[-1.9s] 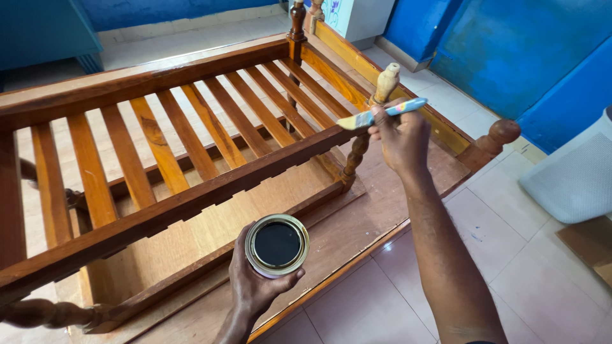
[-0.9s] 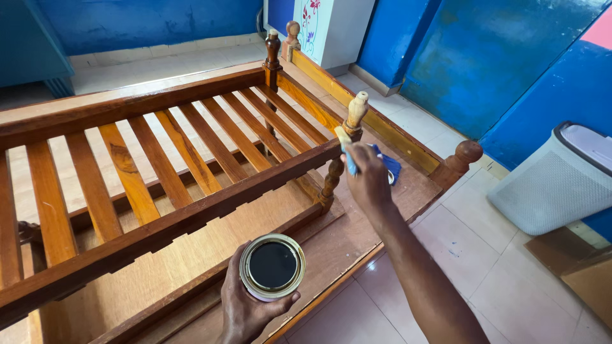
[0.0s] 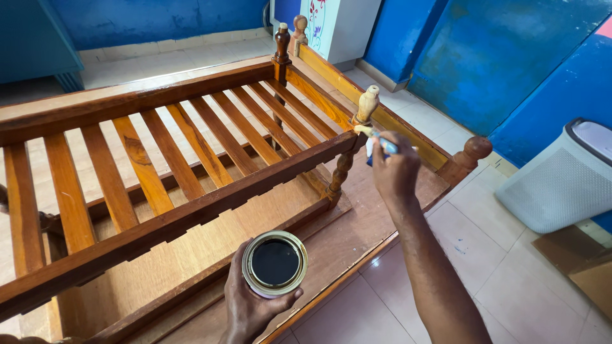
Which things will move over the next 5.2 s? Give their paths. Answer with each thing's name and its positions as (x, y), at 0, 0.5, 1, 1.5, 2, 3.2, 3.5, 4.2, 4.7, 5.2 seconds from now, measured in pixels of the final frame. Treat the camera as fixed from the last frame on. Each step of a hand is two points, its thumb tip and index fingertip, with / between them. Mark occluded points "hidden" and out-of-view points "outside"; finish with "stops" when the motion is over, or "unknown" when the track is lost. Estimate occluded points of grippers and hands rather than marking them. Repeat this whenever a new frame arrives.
blue-handled paintbrush: (379, 139) (393, 143) (394, 143) (367, 157) (360, 143) (382, 141) (373, 131) (378, 147) (294, 205) (348, 173)
open tin of varnish: (274, 264) (276, 264) (281, 262) (284, 262) (284, 262) (283, 263) (282, 264) (274, 263) (275, 264) (263, 271)
left hand: (302, 291)/(252, 241) (303, 293)/(254, 242) (307, 290)/(262, 239) (312, 290)/(268, 240) (311, 291)/(264, 239) (310, 290)/(265, 240) (309, 292)/(261, 239) (300, 291)/(254, 242) (301, 290)/(251, 242) (290, 297)/(240, 250)
right hand: (375, 138)/(381, 135) (386, 144)/(390, 139) (387, 145)/(393, 138) (366, 157)/(368, 153) (358, 142)/(362, 137) (376, 143)/(380, 138) (366, 134)/(370, 134) (373, 148)/(377, 142) (289, 213)/(294, 203) (342, 174)/(348, 168)

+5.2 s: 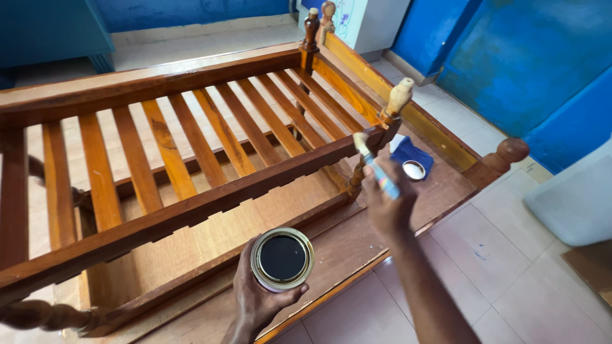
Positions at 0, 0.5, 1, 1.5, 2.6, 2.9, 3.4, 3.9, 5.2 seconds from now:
blue-handled paintbrush: (375, 166) (293, 222) (310, 215) (399, 153) (408, 137) (412, 136) (400, 177) (326, 217) (332, 243)
open tin of varnish: (282, 259) (269, 264) (281, 250) (314, 213) (359, 184) (356, 186) (328, 221) (286, 248) (277, 250)
left hand: (308, 287)/(260, 236) (295, 291)/(245, 243) (308, 277)/(259, 227) (339, 242)/(290, 190) (382, 210)/(340, 159) (378, 211)/(335, 161) (350, 246)/(310, 200) (309, 271)/(265, 229) (301, 274)/(251, 232)
right hand: (369, 167)/(376, 161) (287, 229)/(291, 217) (306, 219)/(311, 208) (399, 153)/(400, 149) (403, 138)/(409, 132) (409, 139)/(415, 133) (397, 181)/(404, 171) (322, 218)/(323, 214) (319, 244)/(320, 241)

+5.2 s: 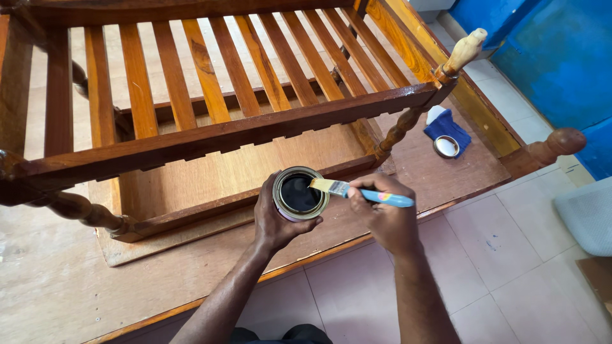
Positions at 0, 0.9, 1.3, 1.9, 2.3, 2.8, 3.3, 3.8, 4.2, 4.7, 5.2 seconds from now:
blue-handled paintbrush: (361, 193) (375, 191) (320, 181) (317, 193) (320, 186) (290, 199) (288, 201) (263, 200) (274, 200) (229, 207) (229, 218)
open tin of varnish: (300, 194) (293, 191) (273, 201) (263, 204) (266, 204) (257, 208) (238, 207) (232, 208) (217, 211) (204, 211) (193, 213)
left hand: (320, 221)/(278, 172) (315, 217)/(275, 172) (296, 223)/(256, 182) (286, 226)/(243, 186) (289, 226)/(242, 186) (282, 230)/(239, 190) (265, 228)/(220, 188) (257, 228)/(210, 191) (246, 229)/(201, 194) (234, 226)/(187, 194) (225, 230)/(160, 198)
right hand: (348, 191)/(349, 189) (361, 190)/(363, 189) (318, 185)/(323, 180) (310, 196)/(317, 192) (316, 190)/(322, 188) (283, 199)/(291, 196) (282, 205)/(291, 202) (254, 204)/(261, 201) (262, 201)/(269, 201) (229, 217)/(236, 212) (223, 213)/(233, 213)

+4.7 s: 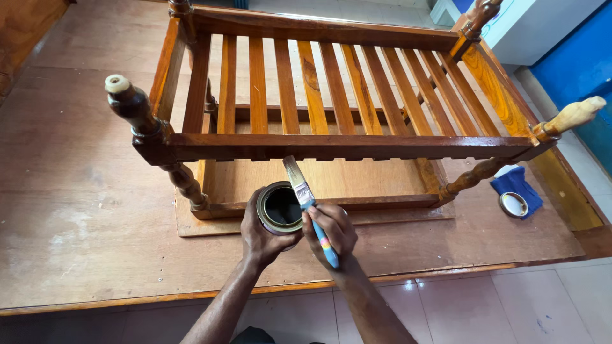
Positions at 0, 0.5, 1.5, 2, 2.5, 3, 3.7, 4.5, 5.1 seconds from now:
blue-handled paintbrush: (310, 209) (311, 218) (288, 219) (399, 218) (404, 208) (417, 212) (440, 204) (480, 206) (473, 202)
open tin of varnish: (282, 207) (273, 207) (250, 212) (319, 203) (379, 198) (378, 197) (398, 194) (410, 192) (415, 192)
left hand: (305, 228)/(270, 189) (296, 229)/(249, 187) (272, 232)/(227, 193) (340, 227)/(307, 183) (393, 224)/(365, 177) (395, 223)/(364, 176) (413, 223)/(382, 173) (421, 220)/(395, 170) (430, 220)/(402, 169)
right hand: (306, 218)/(316, 215) (305, 213)/(315, 215) (280, 221)/(287, 219) (394, 226)/(405, 218) (395, 213)/(405, 207) (415, 219)/(422, 214) (430, 210)/(437, 206) (484, 212)/(486, 205) (479, 208)/(481, 204)

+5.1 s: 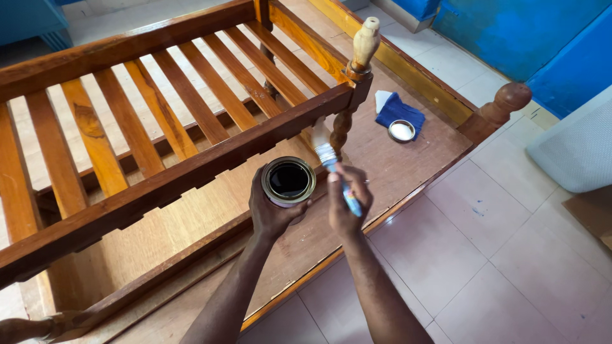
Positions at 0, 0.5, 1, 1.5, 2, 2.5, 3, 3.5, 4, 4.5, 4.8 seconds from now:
blue-handled paintbrush: (335, 170) (367, 149) (361, 150) (356, 156) (361, 154) (354, 146) (378, 129) (374, 107) (364, 152) (391, 123) (401, 135)
open tin of varnish: (288, 182) (301, 174) (301, 175) (303, 179) (301, 184) (301, 187) (301, 188) (302, 189) (301, 192) (319, 191) (327, 188)
left hand: (313, 203)/(265, 165) (325, 196)/(280, 159) (323, 195)/(279, 160) (327, 200)/(284, 162) (323, 206)/(280, 167) (326, 212)/(281, 170) (324, 210)/(280, 171) (324, 212)/(278, 171) (324, 215)/(279, 174) (341, 214)/(298, 172) (349, 210)/(305, 169)
right hand: (342, 174)/(343, 168) (378, 148)/(374, 146) (366, 151)/(362, 152) (361, 160)/(358, 154) (358, 151)/(356, 148) (355, 145)/(353, 143) (385, 129)/(383, 126) (372, 108)/(376, 109) (360, 156)/(364, 149) (396, 125)/(398, 119) (401, 136)/(402, 130)

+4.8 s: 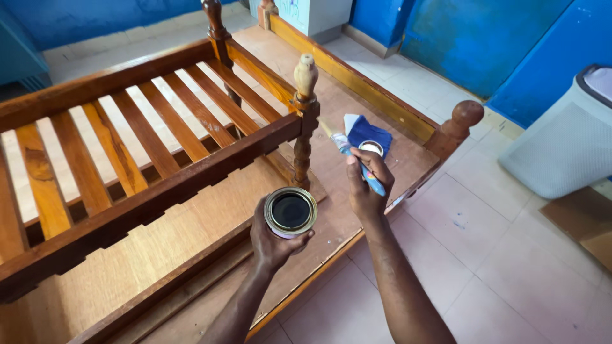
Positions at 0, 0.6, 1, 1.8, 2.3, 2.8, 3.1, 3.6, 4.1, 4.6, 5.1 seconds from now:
blue-handled paintbrush: (351, 157) (343, 146) (332, 139) (375, 100) (363, 103) (371, 78) (359, 98) (359, 111) (370, 99) (369, 110) (366, 92)
open tin of varnish: (291, 212) (286, 202) (294, 207) (308, 178) (309, 178) (319, 168) (325, 161) (323, 166) (321, 167) (328, 162) (330, 162)
left hand: (313, 233)/(268, 195) (306, 225)/(272, 182) (312, 231)/(279, 185) (334, 193)/(287, 165) (330, 194)/(286, 163) (344, 179)/(293, 159) (353, 171)/(297, 153) (349, 178)/(297, 156) (348, 175)/(292, 162) (355, 171)/(298, 155) (358, 171)/(302, 157)
right hand: (351, 158)/(353, 152) (346, 151)/(347, 144) (331, 145)/(333, 137) (372, 102)/(376, 95) (358, 107)/(360, 97) (370, 75)/(368, 76) (357, 101)/(355, 100) (355, 113)/(357, 108) (368, 98)/(369, 94) (370, 111)/(365, 109) (366, 92)/(362, 92)

